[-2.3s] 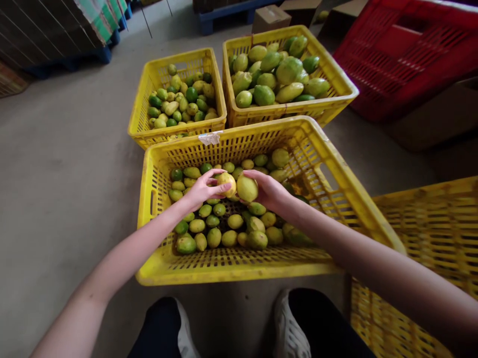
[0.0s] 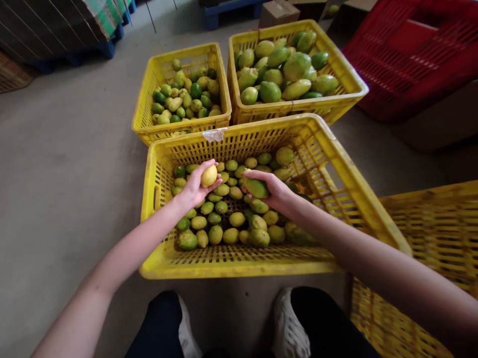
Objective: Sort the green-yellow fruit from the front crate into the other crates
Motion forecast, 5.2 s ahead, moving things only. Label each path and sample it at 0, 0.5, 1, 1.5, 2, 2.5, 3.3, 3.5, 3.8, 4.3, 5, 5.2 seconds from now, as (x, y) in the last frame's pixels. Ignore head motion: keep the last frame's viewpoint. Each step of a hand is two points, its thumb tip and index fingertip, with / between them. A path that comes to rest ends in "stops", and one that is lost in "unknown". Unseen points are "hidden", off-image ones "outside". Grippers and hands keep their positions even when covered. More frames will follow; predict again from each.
round yellow lemon: (209, 176) (214, 179) (211, 182) (209, 176) (212, 174) (217, 171) (223, 163) (221, 163) (223, 165) (224, 169) (227, 165) (224, 165)
pear-shaped green-yellow lemon: (255, 187) (254, 189) (255, 189) (255, 182) (252, 181) (246, 173) (243, 168) stops
left hand: (212, 160)/(215, 165) (214, 165)/(224, 167) (216, 165)/(220, 173) (204, 169)/(218, 169) (210, 165)/(216, 168) (226, 179)/(219, 164) (223, 163)/(218, 155) (215, 159)/(217, 159) (214, 159)/(216, 160) (230, 170)/(229, 165) (220, 163)/(218, 159) (221, 163)/(218, 161)
right hand: (244, 174)/(246, 174) (240, 176)/(243, 179) (245, 175)/(243, 178) (251, 171)/(245, 173) (247, 171)/(245, 173) (239, 182)/(239, 163) (244, 179)/(246, 162) (247, 175)/(244, 160) (251, 169)/(250, 162) (244, 171)/(243, 168) (249, 168)/(246, 166) (249, 168)/(248, 165)

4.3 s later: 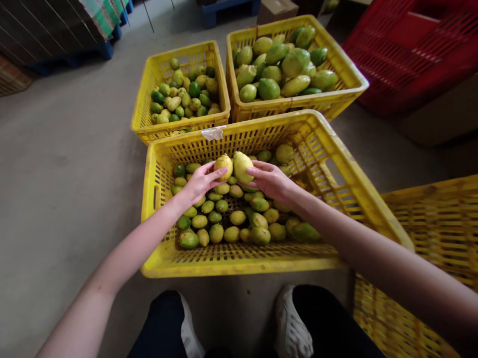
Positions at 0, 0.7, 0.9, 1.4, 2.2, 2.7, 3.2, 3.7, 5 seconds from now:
left hand: (229, 168)/(228, 164) (219, 162)/(217, 158) (220, 162)/(218, 159) (227, 169)/(226, 165) (213, 162)/(214, 155) (221, 164)/(220, 160) (217, 162)/(216, 159) (222, 166)/(220, 162) (221, 169)/(221, 165)
right hand: (243, 169)/(242, 166) (248, 166)/(245, 164) (248, 166)/(247, 163) (244, 171)/(242, 166) (252, 168)/(252, 157) (245, 170)/(243, 163) (254, 167)/(253, 161) (251, 167)/(251, 162) (244, 168)/(247, 166)

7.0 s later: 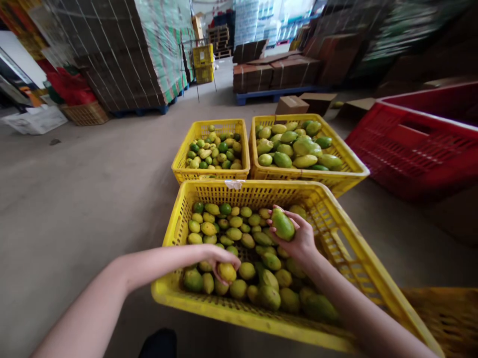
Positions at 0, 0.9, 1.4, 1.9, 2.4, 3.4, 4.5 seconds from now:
round yellow lemon: (227, 271) (208, 230) (210, 231) (210, 231) hidden hidden hidden
pear-shaped green-yellow lemon: (283, 224) (284, 228) (310, 189) (331, 156) stops
left hand: (245, 249)/(247, 254) (217, 245)/(215, 245) unknown
right hand: (282, 214)/(276, 205) (290, 219)/(283, 216) unknown

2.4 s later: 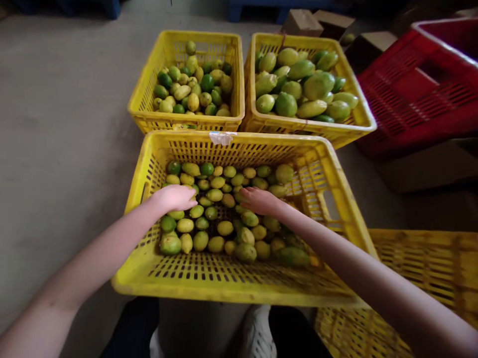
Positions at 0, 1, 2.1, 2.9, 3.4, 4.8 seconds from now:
smooth elongated green lemon: hidden (211, 177) (217, 173) (223, 193) (225, 194) (205, 206)
bumpy yellow-green lemon: hidden (252, 200) (244, 195) (252, 195) (253, 198) (254, 208)
left hand: (198, 203)/(193, 201) (206, 167)/(216, 167) (214, 166)/(216, 167) (233, 210)/(230, 187) (234, 209)/(234, 186) (219, 185)/(218, 203)
right hand: (242, 206)/(240, 199) (243, 187)/(244, 182) (239, 201)/(250, 200) (236, 208)/(241, 183) (240, 208)/(243, 189) (245, 181)/(239, 196)

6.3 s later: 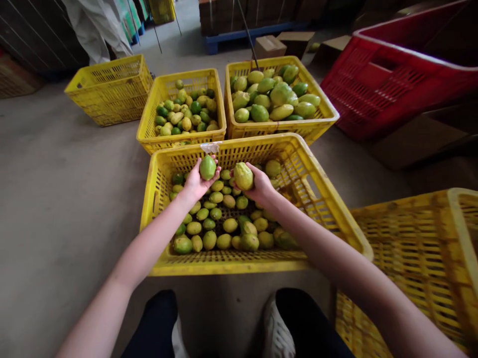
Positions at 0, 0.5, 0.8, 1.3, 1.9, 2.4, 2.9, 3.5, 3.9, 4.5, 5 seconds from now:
smooth elongated green lemon: (208, 167) (209, 170) (208, 171) (210, 172) (212, 173) (210, 178) (210, 178) (211, 181) (213, 178) (207, 179) (214, 167)
bumpy yellow-green lemon: (243, 176) (245, 177) (243, 178) (250, 174) (248, 174) (246, 178) (233, 172) (225, 174) (242, 173) (244, 178) (238, 172)
left hand: (202, 159)/(213, 157) (206, 159)/(216, 161) (207, 159)/(214, 161) (207, 164)/(217, 161) (207, 164)/(219, 162) (212, 164)/(217, 168) (208, 164)/(215, 168) (210, 164)/(217, 168) (210, 162)/(212, 167) (204, 167)/(209, 167) (212, 159)/(210, 161)
right hand: (245, 163)/(239, 166) (242, 163)/(240, 166) (243, 163)/(235, 165) (252, 164)/(245, 165) (251, 164)/(244, 165) (243, 163)/(237, 169) (236, 166)/(233, 162) (223, 180)/(224, 166) (240, 165)/(240, 166) (244, 162)/(237, 164) (240, 166)/(240, 164)

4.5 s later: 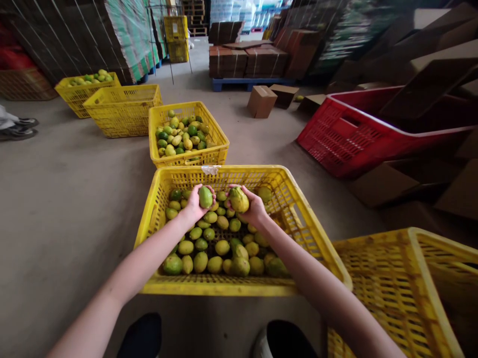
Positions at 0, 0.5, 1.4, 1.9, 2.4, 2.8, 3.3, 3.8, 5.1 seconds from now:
smooth elongated green lemon: (205, 197) (213, 187) (218, 188) (220, 189) (220, 188) (222, 189) (220, 188) (212, 192) (218, 192)
bumpy yellow-green lemon: (239, 200) (234, 194) (236, 189) (237, 188) (237, 188) (239, 188) (241, 189) (244, 196) (239, 192)
left hand: (203, 186)/(208, 186) (212, 180)/(210, 181) (228, 198)/(218, 183) (229, 196)/(219, 182) (226, 193)/(220, 179) (228, 193)/(223, 179) (214, 182)/(216, 179) (212, 178)/(221, 189) (225, 188)/(224, 184)
right hand: (240, 186)/(233, 187) (236, 189)/(236, 187) (231, 194)/(235, 181) (230, 195)/(242, 181) (232, 195)/(240, 182) (233, 194)/(241, 182) (250, 185)/(240, 185) (245, 183)/(237, 189) (228, 196)/(237, 186)

